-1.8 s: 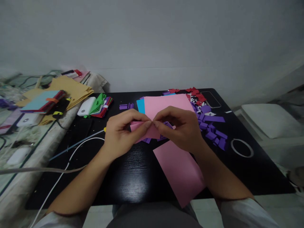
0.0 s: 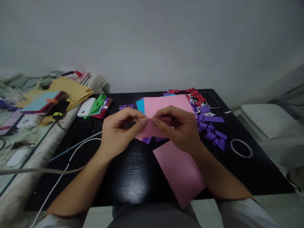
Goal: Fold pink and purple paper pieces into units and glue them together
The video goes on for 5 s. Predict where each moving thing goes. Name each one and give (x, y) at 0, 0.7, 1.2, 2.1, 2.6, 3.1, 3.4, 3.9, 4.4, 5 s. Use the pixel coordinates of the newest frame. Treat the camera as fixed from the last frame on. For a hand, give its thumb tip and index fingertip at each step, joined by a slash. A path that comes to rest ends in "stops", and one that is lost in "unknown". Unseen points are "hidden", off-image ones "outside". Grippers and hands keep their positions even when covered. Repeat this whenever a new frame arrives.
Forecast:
creased pink paper strip: (152, 128) (153, 126) (152, 128) (145, 130) (155, 127) (157, 115) (152, 120) (144, 112) (145, 114) (149, 129)
left hand: (146, 120)/(146, 120) (146, 119)/(147, 117) (148, 118)/(147, 117) (145, 118)/(145, 119) (142, 119)/(142, 120) (131, 109)/(132, 109) (143, 120)/(146, 102) (137, 110)/(136, 110) (136, 110)/(127, 98) (135, 119)/(143, 115)
right hand: (152, 121)/(153, 121) (153, 118)/(153, 119) (152, 118)/(152, 119) (150, 122)/(153, 122) (158, 118)/(160, 118) (167, 106)/(169, 107) (157, 109)/(159, 105) (149, 119)/(150, 101) (150, 114)/(152, 121) (155, 114)/(154, 119)

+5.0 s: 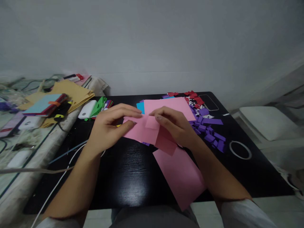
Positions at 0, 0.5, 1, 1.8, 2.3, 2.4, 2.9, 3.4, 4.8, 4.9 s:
creased pink paper strip: (150, 131) (145, 120) (148, 142) (148, 130) (146, 135) (147, 136) (145, 137) (149, 135) (146, 137) (146, 139)
left hand: (136, 121)/(144, 117) (138, 117)/(142, 114) (143, 155)/(155, 121) (143, 122)/(141, 127) (141, 123)/(140, 129) (141, 123)/(139, 130) (141, 122)/(137, 130) (146, 123)/(138, 133) (141, 122)/(139, 128) (142, 123)/(140, 128)
right hand: (155, 116)/(154, 121) (149, 119)/(147, 108) (150, 125)/(148, 120) (156, 121)/(151, 123) (151, 125)/(149, 125) (152, 124)/(149, 125) (152, 124)/(149, 124) (157, 121)/(149, 123) (153, 124)/(149, 124) (153, 124)/(149, 127)

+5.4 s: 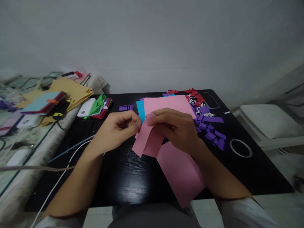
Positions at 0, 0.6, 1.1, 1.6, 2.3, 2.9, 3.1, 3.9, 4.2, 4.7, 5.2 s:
creased pink paper strip: (149, 139) (149, 139) (148, 145) (150, 140) (151, 139) (156, 149) (156, 146) (156, 148) (156, 149) (155, 148) (154, 144)
left hand: (141, 124)/(140, 130) (143, 123)/(142, 128) (147, 135)/(157, 128) (144, 130)/(151, 123) (148, 138)/(151, 126) (141, 134)/(147, 139) (141, 136)/(145, 140) (141, 137)/(145, 140) (140, 137)/(144, 140) (140, 138)/(143, 140) (138, 135)/(141, 139)
right hand: (155, 122)/(149, 126) (152, 121)/(149, 118) (147, 129)/(148, 118) (150, 126)/(146, 117) (147, 132)/(149, 122) (147, 136)/(145, 131) (147, 140)/(145, 133) (148, 145)/(147, 133) (149, 142)/(150, 130) (148, 141)/(148, 133) (152, 132)/(147, 131)

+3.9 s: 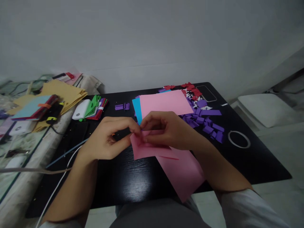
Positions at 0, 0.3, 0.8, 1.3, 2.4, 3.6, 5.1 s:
creased pink paper strip: (151, 146) (151, 147) (150, 146) (149, 142) (154, 155) (151, 154) (149, 149)
right hand: (142, 143)/(141, 131) (143, 141)/(144, 128) (142, 140)/(142, 131) (146, 130)/(141, 129) (145, 146)/(141, 130) (144, 143)/(140, 129) (149, 135)/(143, 131)

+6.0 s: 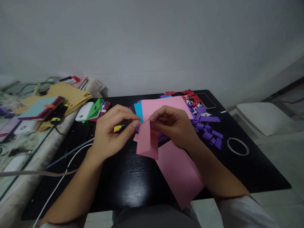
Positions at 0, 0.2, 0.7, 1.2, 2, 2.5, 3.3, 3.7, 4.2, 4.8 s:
creased pink paper strip: (147, 139) (148, 139) (149, 136) (151, 127) (156, 137) (155, 137) (151, 117) (147, 116) (147, 116) (144, 112)
left hand: (139, 121)/(141, 121) (141, 124)/(144, 127) (142, 124)/(141, 127) (140, 125)/(142, 119) (141, 130)/(145, 132) (139, 131)/(146, 132) (137, 129)/(134, 105) (141, 123)/(145, 113) (140, 124)/(142, 113) (134, 117)/(137, 118)
right hand: (147, 128)/(151, 121) (145, 128)/(149, 121) (145, 124)/(146, 122) (148, 122)/(153, 114) (144, 133)/(146, 126) (143, 131)/(147, 126) (155, 112)/(164, 111) (157, 112)/(153, 111) (158, 111)/(152, 108) (151, 118)/(150, 107)

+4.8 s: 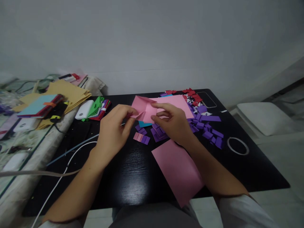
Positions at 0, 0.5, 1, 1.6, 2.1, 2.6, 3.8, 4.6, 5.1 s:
creased pink paper strip: (145, 110) (144, 110) (153, 100) (144, 103) (143, 105) (146, 105) (144, 134) (143, 140) (141, 140)
left hand: (134, 115)/(137, 116) (135, 117)/(138, 117) (144, 118)/(131, 109) (138, 113)/(130, 107) (137, 114)/(127, 109) (143, 116)/(136, 115) (140, 122)/(144, 121) (138, 127)/(141, 129) (138, 128)/(144, 130)
right hand: (151, 116)/(150, 106) (144, 127)/(142, 116) (149, 111)/(153, 110) (145, 116)/(146, 114) (148, 120)/(144, 119) (146, 120)/(142, 114) (152, 117)/(144, 123) (147, 126)/(144, 124) (147, 127)/(143, 124)

